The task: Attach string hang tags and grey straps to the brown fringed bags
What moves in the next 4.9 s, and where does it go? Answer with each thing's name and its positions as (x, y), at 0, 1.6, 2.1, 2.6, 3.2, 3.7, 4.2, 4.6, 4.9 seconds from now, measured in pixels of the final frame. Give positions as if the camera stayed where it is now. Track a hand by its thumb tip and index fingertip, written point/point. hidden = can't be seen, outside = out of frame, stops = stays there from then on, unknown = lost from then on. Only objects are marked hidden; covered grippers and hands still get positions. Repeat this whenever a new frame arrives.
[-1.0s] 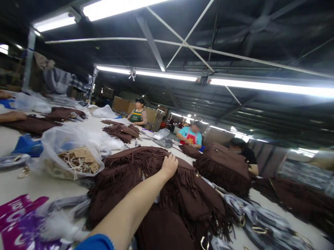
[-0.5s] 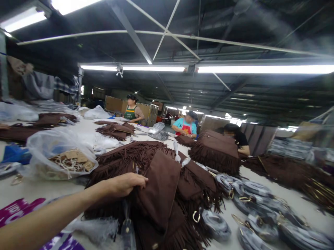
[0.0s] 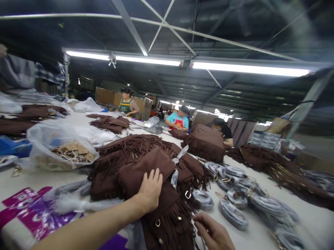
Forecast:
brown fringed bag: (147, 172) (165, 197) (184, 209) stops
brown string hang tag: hidden hidden hidden hidden hidden (77, 151) (107, 143) (150, 228) (157, 248)
left hand: (156, 195)/(162, 177) (192, 228)/(189, 228) (118, 199)/(123, 193) (105, 219)/(107, 213) (60, 158)/(72, 156) (78, 150)/(76, 149) (109, 140)/(116, 141) (150, 215)/(157, 208) outside/(161, 241)

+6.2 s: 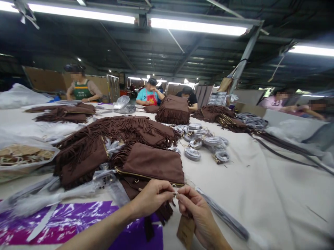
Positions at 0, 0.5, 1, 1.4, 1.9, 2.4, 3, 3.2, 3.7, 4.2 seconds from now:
brown string hang tag: (186, 231) (215, 243) (229, 244) (237, 245) outside (174, 249) outside (207, 247) (206, 243) (205, 242)
grey plastic-wrapped wrist strap: (222, 213) (222, 213) (222, 213) (208, 200) (177, 214) (154, 240) stops
left hand: (173, 197)/(176, 200) (172, 191)/(171, 199) (195, 204)/(193, 209) (189, 181)/(188, 182) (178, 194)/(183, 195) (173, 195)/(179, 200) (169, 196)/(175, 199) stops
right hand: (177, 194)/(177, 195) (198, 226)/(198, 229) (199, 209)/(192, 213) (210, 199)/(209, 195) (178, 228)/(179, 233) (177, 221)/(181, 236) (184, 196)/(186, 207) (183, 196)/(184, 206) (183, 200)/(186, 211) (182, 195)/(184, 206)

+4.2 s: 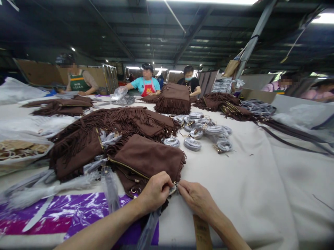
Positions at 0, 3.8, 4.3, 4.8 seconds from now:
brown string hang tag: (202, 232) hidden (177, 166) (173, 173)
grey plastic-wrapped wrist strap: (149, 228) hidden (172, 191) (172, 191)
left hand: (166, 188)/(172, 191) (171, 158)/(173, 156) (173, 160)/(175, 156) (166, 162)/(170, 159)

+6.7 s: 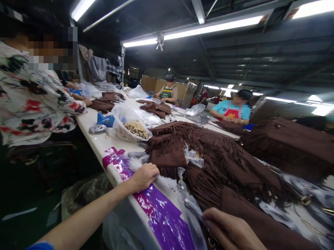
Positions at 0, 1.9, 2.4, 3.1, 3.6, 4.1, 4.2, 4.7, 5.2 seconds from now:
brown fringed bag: (256, 222) (256, 222) (263, 233) (270, 241) (264, 231) (248, 218) (250, 218) (250, 222) (255, 222)
thin clear plastic tag fastener: (158, 176) outside outside hidden hidden hidden hidden hidden hidden
left hand: (155, 177)/(156, 178) outside (240, 228)/(233, 231) (242, 200)/(241, 211) outside outside outside outside unknown
right hand: (205, 222)/(203, 229) outside outside outside outside outside outside outside outside

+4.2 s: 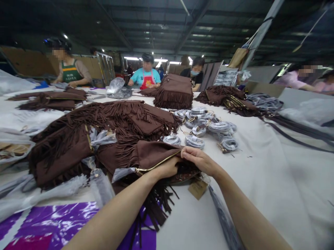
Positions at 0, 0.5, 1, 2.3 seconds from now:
left hand: (178, 166)/(186, 165) (184, 161)/(191, 161) unknown
right hand: (181, 153)/(184, 159) (191, 154)/(196, 159) (192, 166)/(197, 168) (185, 162)/(182, 167)

